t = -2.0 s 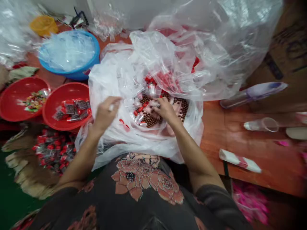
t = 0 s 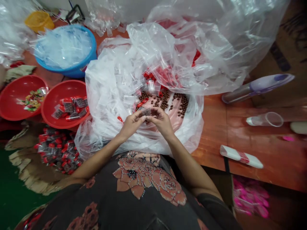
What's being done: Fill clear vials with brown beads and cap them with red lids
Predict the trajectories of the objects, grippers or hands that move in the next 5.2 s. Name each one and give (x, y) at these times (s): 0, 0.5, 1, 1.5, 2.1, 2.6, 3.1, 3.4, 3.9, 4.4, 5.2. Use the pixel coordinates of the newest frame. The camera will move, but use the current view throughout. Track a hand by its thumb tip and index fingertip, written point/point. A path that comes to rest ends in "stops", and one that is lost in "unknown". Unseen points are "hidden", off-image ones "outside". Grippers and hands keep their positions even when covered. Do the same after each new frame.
clear vial: (145, 113) (139, 112) (143, 115) (147, 118) (148, 116) (132, 112) (146, 116) (148, 121) (151, 124) (151, 124) (144, 131)
red lid: hidden hidden hidden hidden hidden (142, 102) (158, 112) (152, 116) (155, 118) (154, 119) (145, 124)
left hand: (147, 117)/(148, 110) (140, 117)/(141, 109) (142, 120)/(145, 111) (149, 124)/(154, 115) (149, 120)/(152, 114) (133, 115)/(134, 109) (148, 120)/(151, 114) (151, 125)/(154, 119) (154, 125)/(155, 120) (154, 127)/(156, 120) (147, 116)/(151, 116)
right hand: (146, 116)/(147, 110) (152, 108)/(150, 108) (153, 111)/(151, 109) (152, 113)/(147, 112) (156, 108)/(151, 101) (144, 103)/(142, 101) (153, 113)/(160, 110) (153, 122)/(152, 115) (147, 130)/(152, 114) (151, 127)/(156, 111) (137, 137)/(141, 120)

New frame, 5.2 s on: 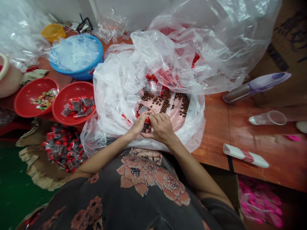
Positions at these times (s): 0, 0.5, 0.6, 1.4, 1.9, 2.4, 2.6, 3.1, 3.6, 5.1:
clear vial: (147, 127) (62, 98) hidden hidden hidden hidden hidden hidden hidden hidden
clear vial: hidden hidden hidden (155, 101) (147, 97) (150, 102) (146, 103) (139, 101) (142, 105) (152, 117)
red lid: hidden hidden hidden hidden hidden hidden hidden (162, 93) (165, 100) (149, 109)
left hand: (149, 113)/(153, 113) (49, 85)/(63, 89) (58, 87)/(70, 96) (154, 128)/(153, 127) (154, 127)/(156, 125) (149, 104)/(151, 98) (148, 104)/(150, 102) (141, 103)/(142, 98) (142, 106)/(144, 100) (154, 120)/(157, 117)
right hand: (140, 133)/(144, 117) (143, 111)/(147, 109) (138, 110)/(144, 106) (156, 102)/(155, 99) (145, 101)/(145, 94) (148, 105)/(149, 100) (156, 103)/(153, 98) (163, 95)/(162, 90) (163, 101)/(163, 99) (156, 115)/(151, 109)

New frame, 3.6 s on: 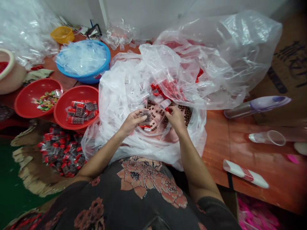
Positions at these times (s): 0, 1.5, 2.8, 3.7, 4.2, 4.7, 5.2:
clear vial: (146, 116) (155, 129) (146, 128) (150, 128) (148, 133) (149, 137) (111, 122)
red lid: (168, 111) (154, 121) (145, 120) (151, 119) (148, 125) (150, 130) (109, 115)
left hand: (147, 117)/(148, 111) (158, 132)/(161, 129) (147, 121)/(151, 122) (151, 120)/(154, 118) (149, 118)/(157, 118) (152, 121)/(159, 126) (108, 108)/(115, 105)
right hand: (166, 111)/(166, 109) (160, 128)/(155, 121) (158, 122)/(156, 120) (149, 135)/(154, 121) (148, 139)/(159, 119) (144, 142)/(147, 124) (152, 131)/(154, 119)

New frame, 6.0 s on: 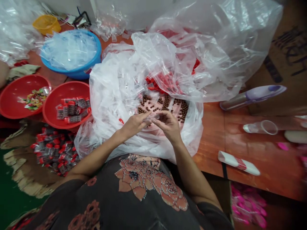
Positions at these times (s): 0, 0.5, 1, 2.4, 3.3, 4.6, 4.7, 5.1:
clear vial: (153, 116) (162, 124) hidden (164, 106) (166, 106) (137, 108) (138, 108) (146, 112)
red lid: hidden hidden hidden hidden hidden hidden (153, 84) (161, 104)
left hand: (150, 121)/(155, 112) (149, 135)/(150, 124) (148, 139)/(151, 135) (156, 146)/(161, 144) (157, 122)/(157, 107) (141, 110)/(140, 106) (141, 110)/(141, 106) (149, 117)/(151, 111)
right hand: (152, 121)/(154, 114) (169, 120)/(170, 121) (151, 126)/(147, 119) (162, 106)/(166, 106) (162, 105)/(164, 101) unknown

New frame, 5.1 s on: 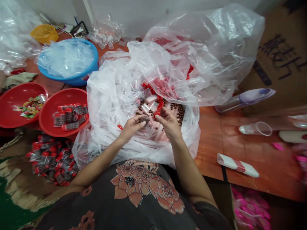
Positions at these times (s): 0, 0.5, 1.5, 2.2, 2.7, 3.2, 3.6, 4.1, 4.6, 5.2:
clear vial: (143, 119) (150, 129) (150, 131) (146, 138) (142, 139) hidden hidden hidden hidden hidden
red lid: (158, 110) (166, 126) (160, 129) (150, 131) (143, 132) hidden hidden hidden hidden hidden
clear vial: hidden hidden hidden hidden hidden hidden hidden (165, 118) (183, 116) (171, 116)
left hand: (147, 123)/(148, 117) (153, 133)/(155, 125) (154, 134)/(156, 121) (149, 123)/(154, 124) (144, 126)/(150, 123) unknown
right hand: (155, 115)/(157, 107) (157, 127)/(163, 122) (161, 133)/(160, 125) (143, 142)/(148, 125) (136, 144)/(142, 130) (158, 123)/(154, 119) (162, 118)/(158, 117) (163, 120)/(166, 111) (186, 117)/(185, 118) unknown

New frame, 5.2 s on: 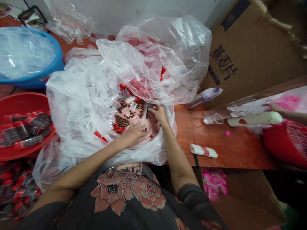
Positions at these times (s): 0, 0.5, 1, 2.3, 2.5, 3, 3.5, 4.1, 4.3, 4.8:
clear vial: (149, 117) (135, 119) (127, 125) (121, 125) (123, 125) (126, 130) (126, 133) (124, 143) (124, 143) (125, 146)
red lid: hidden hidden hidden (133, 106) (127, 119) (127, 124) (129, 125) (123, 134) (124, 134) (124, 138)
left hand: (143, 137)/(148, 132) (136, 121)/(138, 116) (128, 127)/(130, 124) (122, 128)/(124, 120) (126, 130)/(128, 121) (129, 133)/(133, 128) (124, 124)/(132, 126) (125, 125)/(134, 131) (123, 124)/(133, 129) (125, 131)/(132, 127)

